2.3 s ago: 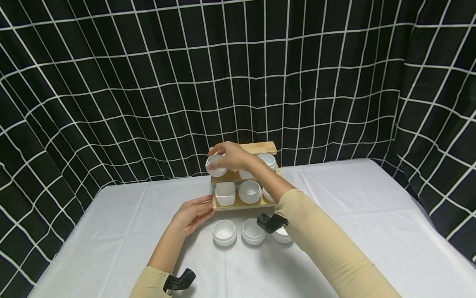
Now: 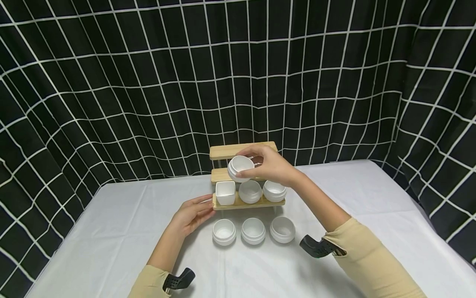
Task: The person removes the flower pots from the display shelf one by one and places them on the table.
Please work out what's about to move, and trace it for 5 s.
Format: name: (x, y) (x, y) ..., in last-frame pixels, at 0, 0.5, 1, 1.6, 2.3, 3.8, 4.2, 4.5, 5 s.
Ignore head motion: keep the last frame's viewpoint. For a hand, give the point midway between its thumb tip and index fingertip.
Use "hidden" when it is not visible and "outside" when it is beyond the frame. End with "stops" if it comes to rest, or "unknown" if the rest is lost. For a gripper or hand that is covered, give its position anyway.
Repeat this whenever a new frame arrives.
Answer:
round white ceramic pot: (240, 168) (251, 172) (264, 176) (274, 186) (288, 192) (307, 209) (308, 214) (308, 217) (309, 221)
right hand: (248, 164) (258, 167) (268, 170) (278, 178) (290, 185) (306, 199) (307, 204) (308, 208) (307, 212)

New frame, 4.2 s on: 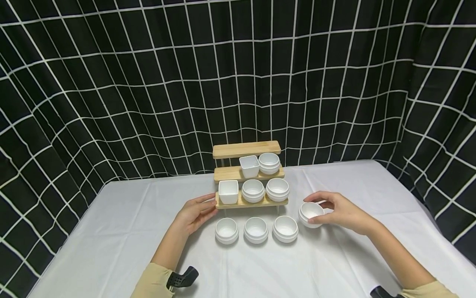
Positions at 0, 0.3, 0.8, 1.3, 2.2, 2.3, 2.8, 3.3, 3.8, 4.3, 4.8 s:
round white ceramic pot: (311, 214) (311, 217) (312, 221) (313, 225) stops
right hand: (311, 204) (311, 208) (310, 212) (311, 215) (314, 218) (314, 218) (314, 218) (314, 214) (313, 207) (312, 200) (307, 193)

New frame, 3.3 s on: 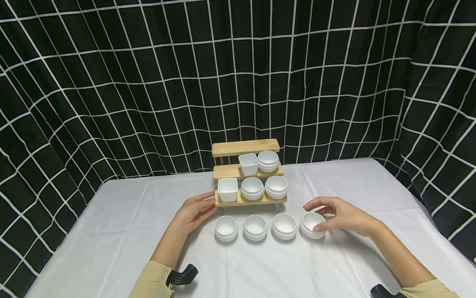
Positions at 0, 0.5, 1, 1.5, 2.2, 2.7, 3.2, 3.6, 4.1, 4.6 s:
right hand: (313, 212) (312, 205) (310, 198) (306, 191) (295, 180) (286, 171) (277, 163) (270, 159) (264, 155) (261, 156)

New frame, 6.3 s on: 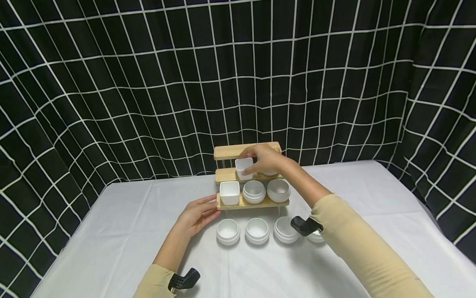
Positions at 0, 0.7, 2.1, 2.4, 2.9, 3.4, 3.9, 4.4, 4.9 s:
square white ceramic pot: (245, 169) (242, 166) (246, 165) (247, 168) (248, 175) (248, 183) (245, 194) (243, 204) (238, 213)
right hand: (251, 164) (248, 162) (254, 161) (254, 163) (255, 170) (254, 177) (252, 187) (249, 197) (246, 205)

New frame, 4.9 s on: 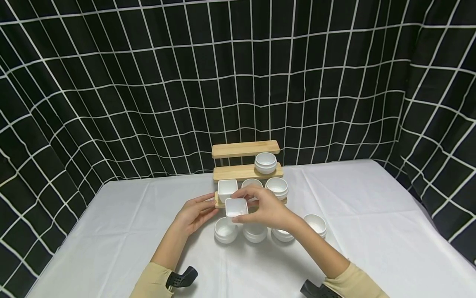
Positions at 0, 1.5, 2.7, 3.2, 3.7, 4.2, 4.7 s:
square white ceramic pot: (237, 211) (226, 231) (219, 245) (218, 249) (217, 251) (218, 256) (218, 256)
right hand: (244, 204) (235, 222) (228, 235) (228, 239) (227, 244) (228, 247) (228, 248)

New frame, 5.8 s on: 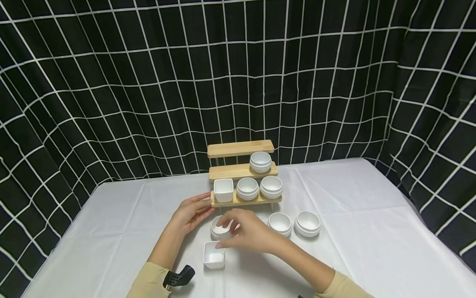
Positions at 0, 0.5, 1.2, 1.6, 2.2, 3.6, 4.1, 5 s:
right hand: (231, 228) (236, 213) (247, 197) (256, 185) (267, 174) (273, 163) (273, 154) (268, 157)

